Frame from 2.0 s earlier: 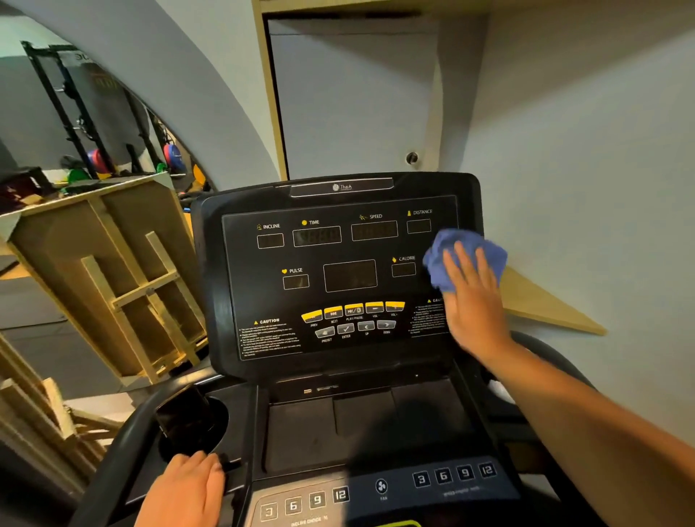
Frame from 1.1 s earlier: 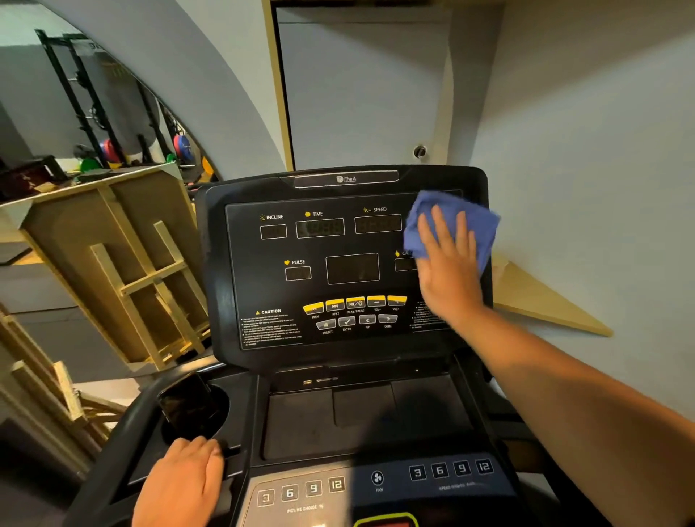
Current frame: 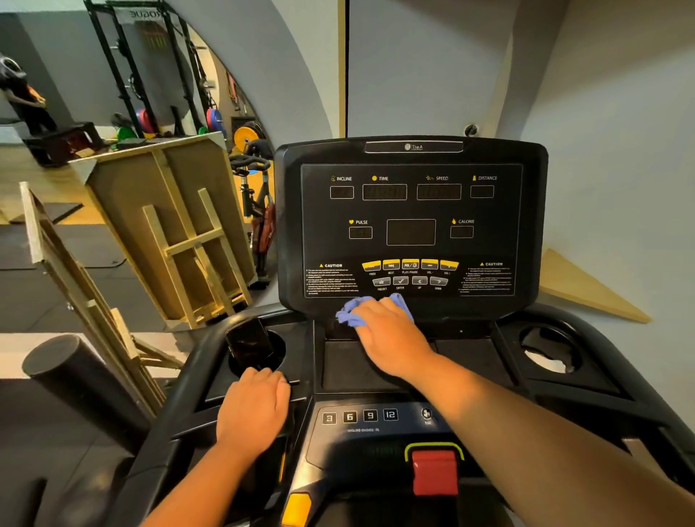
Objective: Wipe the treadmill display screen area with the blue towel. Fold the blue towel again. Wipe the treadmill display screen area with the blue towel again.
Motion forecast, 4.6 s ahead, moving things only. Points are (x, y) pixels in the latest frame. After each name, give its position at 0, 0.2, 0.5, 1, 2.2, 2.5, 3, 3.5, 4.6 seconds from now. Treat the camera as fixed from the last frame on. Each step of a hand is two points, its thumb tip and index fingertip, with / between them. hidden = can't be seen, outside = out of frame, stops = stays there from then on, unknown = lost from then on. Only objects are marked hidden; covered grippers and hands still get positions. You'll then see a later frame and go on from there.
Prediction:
blue towel: (374, 312) (432, 309) (431, 331) (402, 394) (542, 311) (541, 327) (465, 325) (482, 335) (464, 342)
left hand: (282, 376)/(284, 397) (282, 375)/(282, 398) (335, 345)/(338, 348) (383, 347)/(385, 339) (429, 296)/(476, 342) (479, 289)/(437, 259) (447, 252)/(443, 223) (442, 314)/(456, 279) (411, 283)/(419, 276)
right hand: (360, 318)/(348, 316) (424, 315)/(409, 314) (436, 291)/(423, 305) (441, 379)/(405, 353) (602, 294)/(551, 271) (600, 303)/(541, 286) (521, 316)/(505, 302) (518, 323)/(506, 310) (477, 315)/(451, 315)

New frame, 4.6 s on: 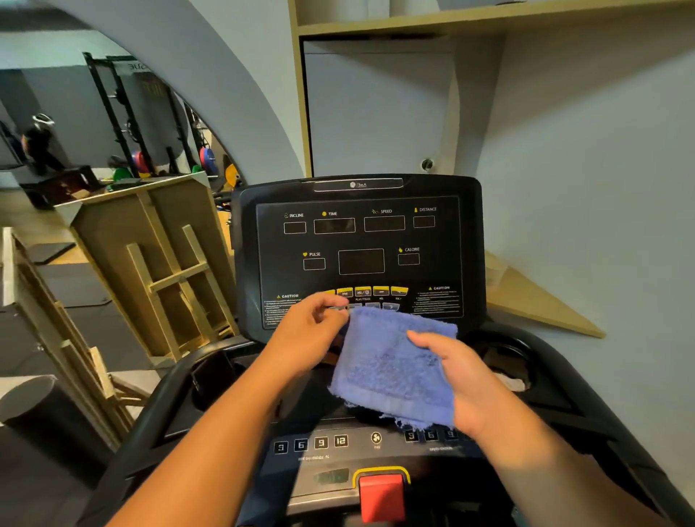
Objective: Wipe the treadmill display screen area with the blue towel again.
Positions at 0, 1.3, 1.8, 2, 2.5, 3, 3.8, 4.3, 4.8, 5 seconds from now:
blue towel: (395, 364) (277, 215) (321, 210) (277, 271) (308, 287) (362, 276) (367, 219) (366, 239) (349, 309) (387, 256)
left hand: (345, 310)/(352, 303) (230, 394)/(230, 409) (231, 394)/(231, 410) (229, 394)/(229, 410) (230, 395)/(231, 412) (230, 394)/(231, 413) (231, 391)/(234, 407) stops
right hand: (404, 337)/(388, 339) (243, 241)/(254, 201) (289, 233)/(302, 198) (261, 311)/(252, 271) (285, 324)/(283, 285) (350, 306)/(342, 273) (328, 240)/(342, 208) (344, 266)/(346, 230) (351, 340)/(325, 310) (373, 287)/(365, 250)

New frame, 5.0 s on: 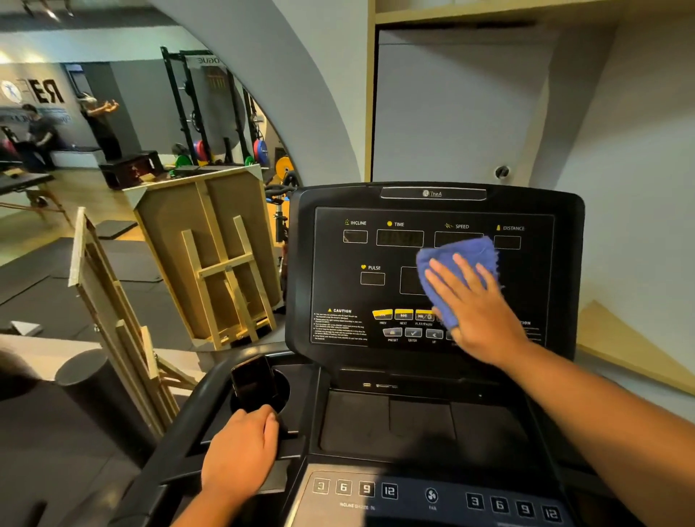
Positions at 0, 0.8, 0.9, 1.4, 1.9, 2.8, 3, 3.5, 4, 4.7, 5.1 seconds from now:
blue towel: (458, 278) (494, 236) (451, 251) (517, 235) (553, 259) (412, 364) (377, 356) (404, 367) (439, 379) (543, 261) (521, 306)
right hand: (438, 311)/(433, 269) (446, 254)/(462, 217) (415, 281)/(419, 239) (465, 249)/(483, 214) (514, 280)/(524, 244) (387, 399)/(380, 357) (362, 393)/(351, 350) (388, 399)/(378, 350) (439, 407)/(421, 365) (493, 278)/(527, 245) (491, 331)/(499, 287)

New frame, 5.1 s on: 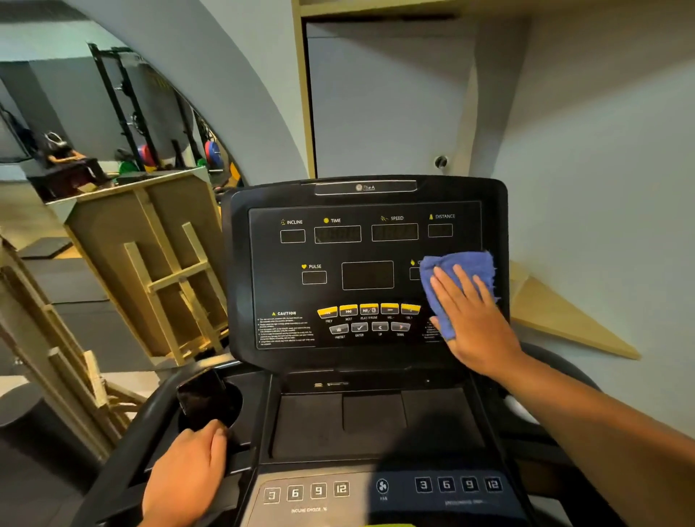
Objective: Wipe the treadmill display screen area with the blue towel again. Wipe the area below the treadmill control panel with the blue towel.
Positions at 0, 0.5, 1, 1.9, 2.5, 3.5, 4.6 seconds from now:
blue towel: (458, 291) (382, 253) (429, 264) (367, 406) outside (344, 526) (449, 502)
left hand: (219, 422)/(224, 439) (222, 421)/(230, 437) (218, 424)/(224, 444) (215, 497)/(225, 484) outside outside outside
right hand: (434, 318)/(438, 275) (359, 291)/(359, 245) (380, 282)/(407, 246) (372, 404)/(345, 421) outside/(227, 523) outside/(315, 526) (399, 525)/(424, 475)

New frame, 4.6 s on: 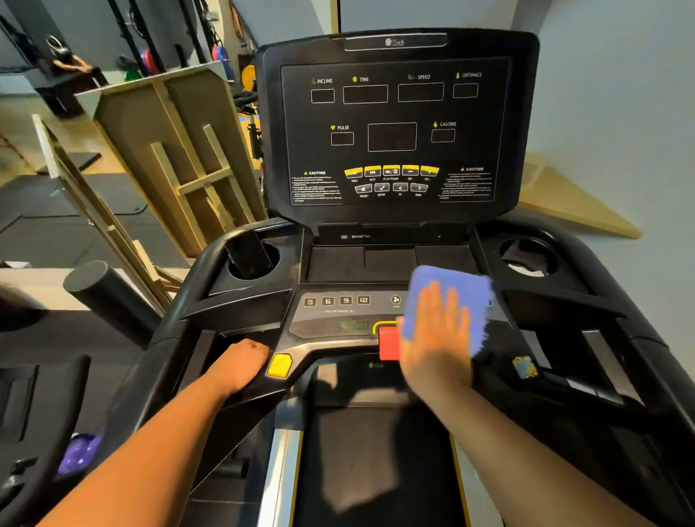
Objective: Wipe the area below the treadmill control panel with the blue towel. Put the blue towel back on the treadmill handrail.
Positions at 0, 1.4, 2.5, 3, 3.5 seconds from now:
blue towel: (447, 310) (418, 316) outside (679, 487) (585, 391)
left hand: (259, 350)/(269, 371) (260, 350)/(265, 363) outside/(689, 372) (651, 418)/(650, 425) (568, 340)/(564, 335)
right hand: (407, 325)/(429, 294) (405, 361)/(399, 317) outside outside (619, 379)/(619, 363)

